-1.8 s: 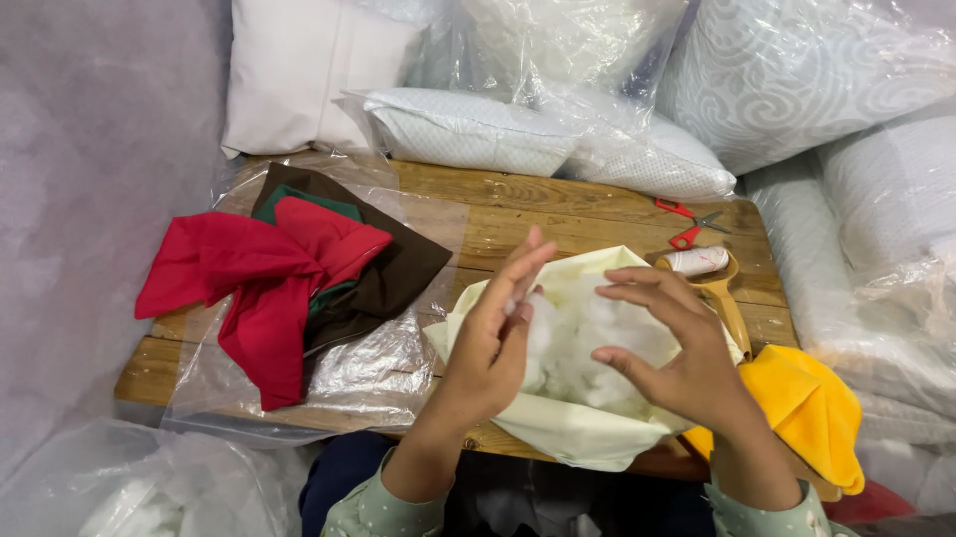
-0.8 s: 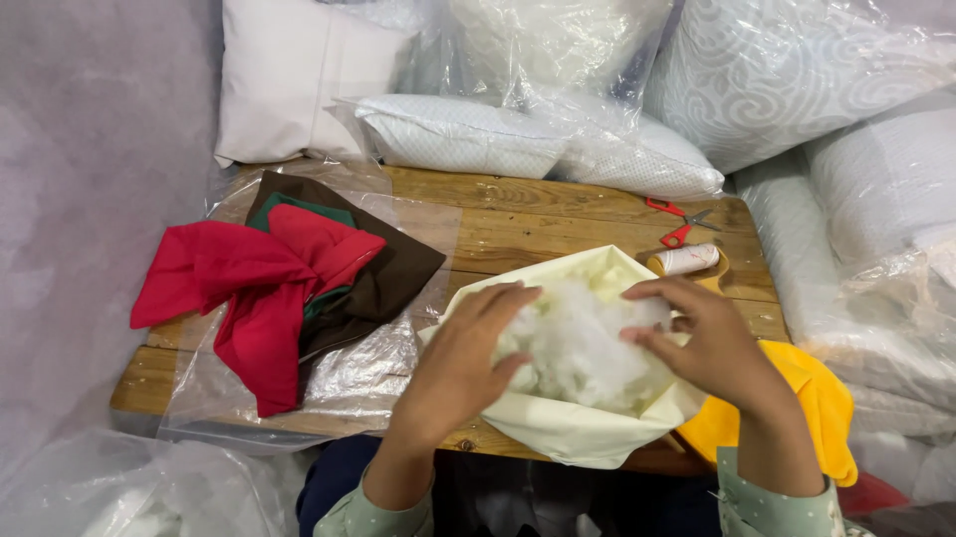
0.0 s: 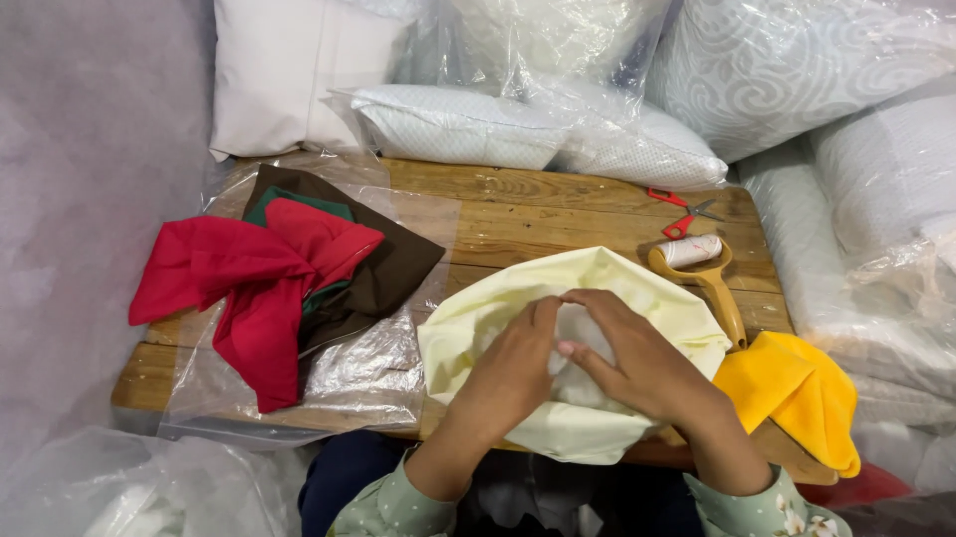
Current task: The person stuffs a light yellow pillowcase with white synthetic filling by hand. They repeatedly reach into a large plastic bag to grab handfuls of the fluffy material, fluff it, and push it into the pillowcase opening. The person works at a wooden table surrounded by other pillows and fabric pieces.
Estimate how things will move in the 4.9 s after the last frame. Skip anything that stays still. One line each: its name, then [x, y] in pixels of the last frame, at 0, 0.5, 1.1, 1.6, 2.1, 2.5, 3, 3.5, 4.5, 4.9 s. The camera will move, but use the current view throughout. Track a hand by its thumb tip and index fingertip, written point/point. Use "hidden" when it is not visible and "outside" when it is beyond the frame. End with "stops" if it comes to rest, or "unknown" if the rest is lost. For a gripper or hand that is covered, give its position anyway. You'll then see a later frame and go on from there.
light yellow pillowcase: [575, 359] [575, 359] [570, 359] [597, 321] [597, 345] [583, 365] [529, 363] [484, 361] [599, 356] [599, 356]
left hand: [535, 362]/[557, 302] [521, 349]/[546, 325] [455, 347]/[443, 340] [378, 311]/[412, 300] [425, 304]/[439, 268] [488, 299]/[464, 250] [504, 345]/[453, 297] outside outside outside
right hand: [572, 344]/[562, 299] [579, 339]/[570, 328] [687, 326]/[729, 348] [822, 256]/[820, 277] [794, 259]/[801, 267] [639, 333]/[615, 320] unknown

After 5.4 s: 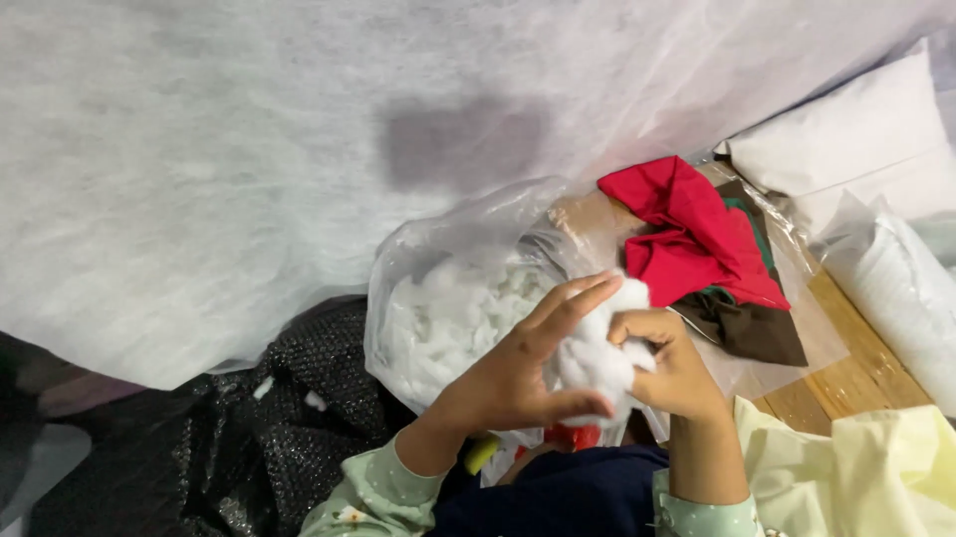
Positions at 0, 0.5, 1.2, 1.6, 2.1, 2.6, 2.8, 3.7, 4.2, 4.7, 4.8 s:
handful of white filling: [600, 346] [908, 522] outside [942, 523] outside outside outside outside outside outside outside
left hand: [609, 422]/[617, 284] outside outside [902, 496]/[927, 500] outside outside outside outside outside outside outside
right hand: [614, 369]/[623, 366] [902, 531]/[922, 493] outside outside outside outside outside outside outside outside outside

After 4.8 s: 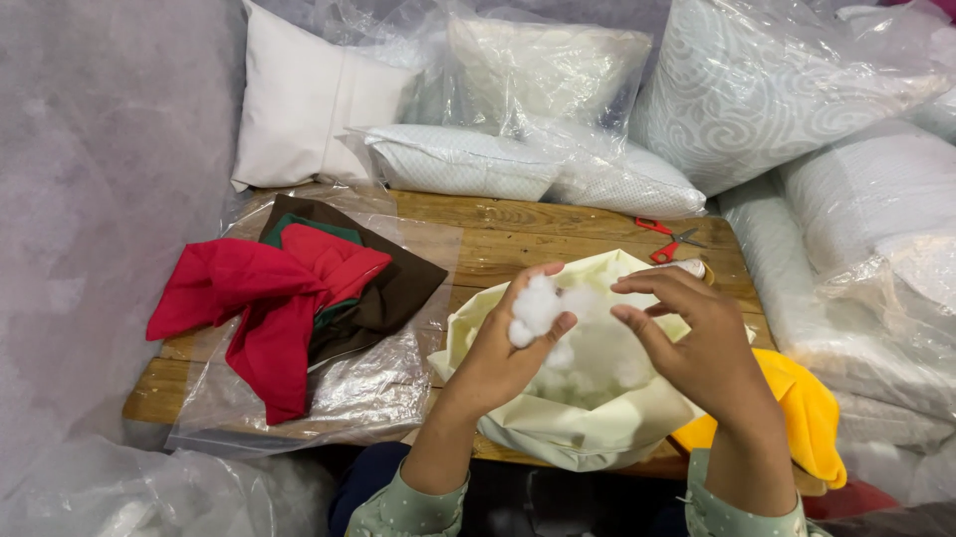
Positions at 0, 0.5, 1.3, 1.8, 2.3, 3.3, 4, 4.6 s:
handful of white filling: [536, 310] [538, 336] [548, 318] [555, 336] [460, 298] [540, 322] [521, 296] [546, 303]
left hand: [570, 319]/[562, 271] [531, 356]/[576, 317] [591, 333]/[578, 278] [569, 344]/[583, 288] [505, 294]/[488, 253] [568, 323]/[569, 294] [541, 308]/[527, 251] [575, 321]/[546, 275]
right hand: [614, 322]/[606, 292] [613, 330]/[597, 331] [593, 346]/[589, 290] [605, 329]/[588, 324] [681, 319]/[671, 315] [614, 312]/[602, 311] [566, 369]/[552, 342] [593, 346]/[599, 286]

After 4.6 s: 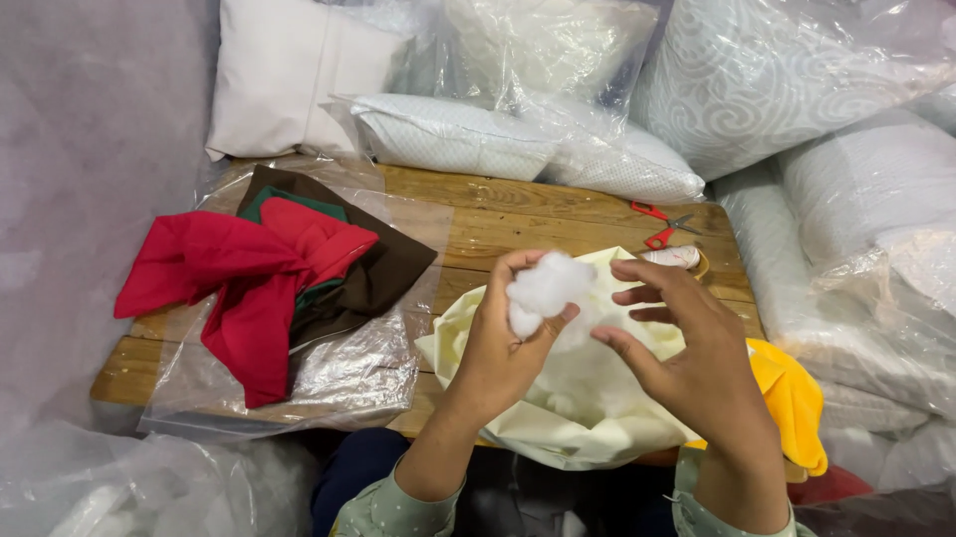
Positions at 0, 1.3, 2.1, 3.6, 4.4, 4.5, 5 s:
handful of white filling: [547, 291] [559, 315] [586, 335] [588, 328] hidden hidden hidden
left hand: [577, 311]/[547, 261] [534, 339]/[550, 314] [535, 339]/[550, 325] [514, 317]/[495, 316] [577, 364]/[592, 326] [548, 350]/[557, 348] [584, 371]/[606, 315]
right hand: [594, 337]/[603, 275] [665, 340]/[655, 335] [661, 327]/[633, 325] [654, 323]/[656, 322] [606, 371]/[594, 339] [609, 369]/[596, 349] [604, 366]/[600, 359]

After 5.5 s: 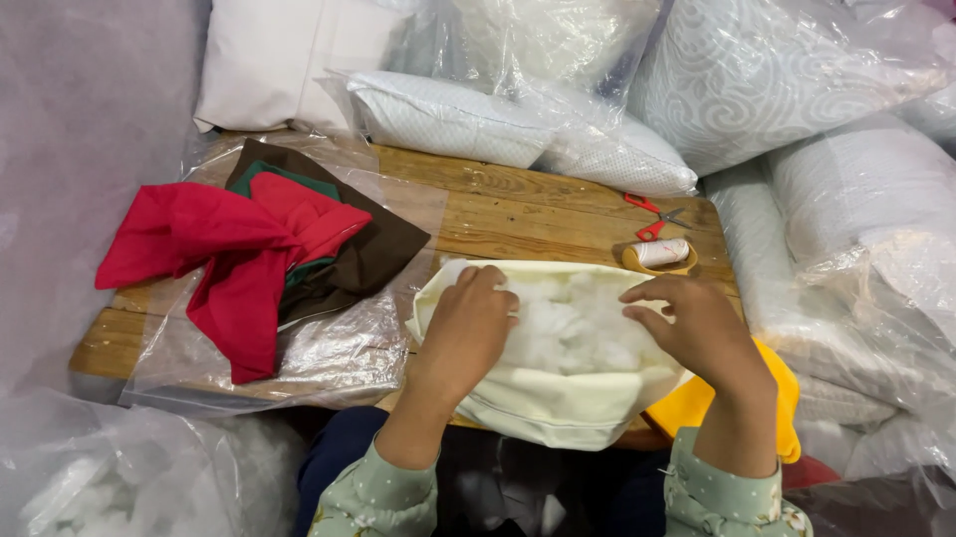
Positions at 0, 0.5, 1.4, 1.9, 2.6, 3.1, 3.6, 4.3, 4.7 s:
light yellow pillowcase: [556, 355] [549, 353] [535, 403] [550, 378] [564, 355] stops
handful of white filling: hidden hidden hidden hidden hidden outside [290, 446] [436, 250] [489, 274]
left hand: [508, 321]/[508, 315] [478, 279]/[483, 270] [400, 326]/[406, 288] outside outside/[124, 518] outside [357, 467]/[312, 389] [502, 251]/[472, 208] [533, 285]/[514, 252]
right hand: [635, 315]/[624, 306] [604, 312]/[594, 301] [666, 256]/[661, 247] unknown

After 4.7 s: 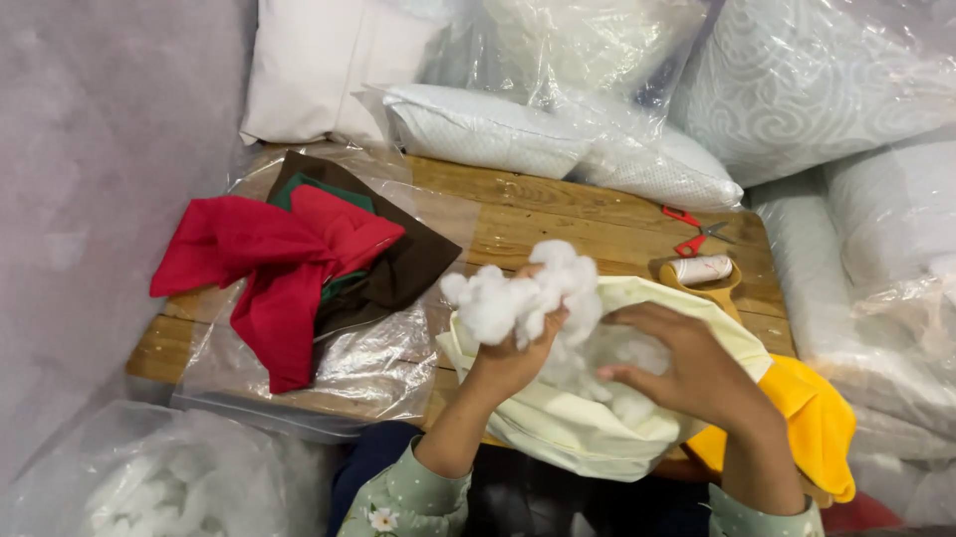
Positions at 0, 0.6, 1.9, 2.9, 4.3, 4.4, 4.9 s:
handful of white filling: [523, 295] [524, 338] [508, 329] [518, 340] [514, 325] [500, 324] [505, 315]
left hand: [568, 308]/[548, 274] [549, 338]/[565, 305] [500, 302]/[549, 310] [559, 353]/[570, 327] [574, 344]/[570, 332] [571, 332]/[564, 329] [571, 343]/[553, 317]
right hand: [606, 375]/[608, 330] [630, 324]/[618, 320] [654, 341]/[641, 340] [598, 362]/[581, 332] [584, 359]/[577, 313] [608, 348]/[593, 334] [640, 360]/[617, 326]

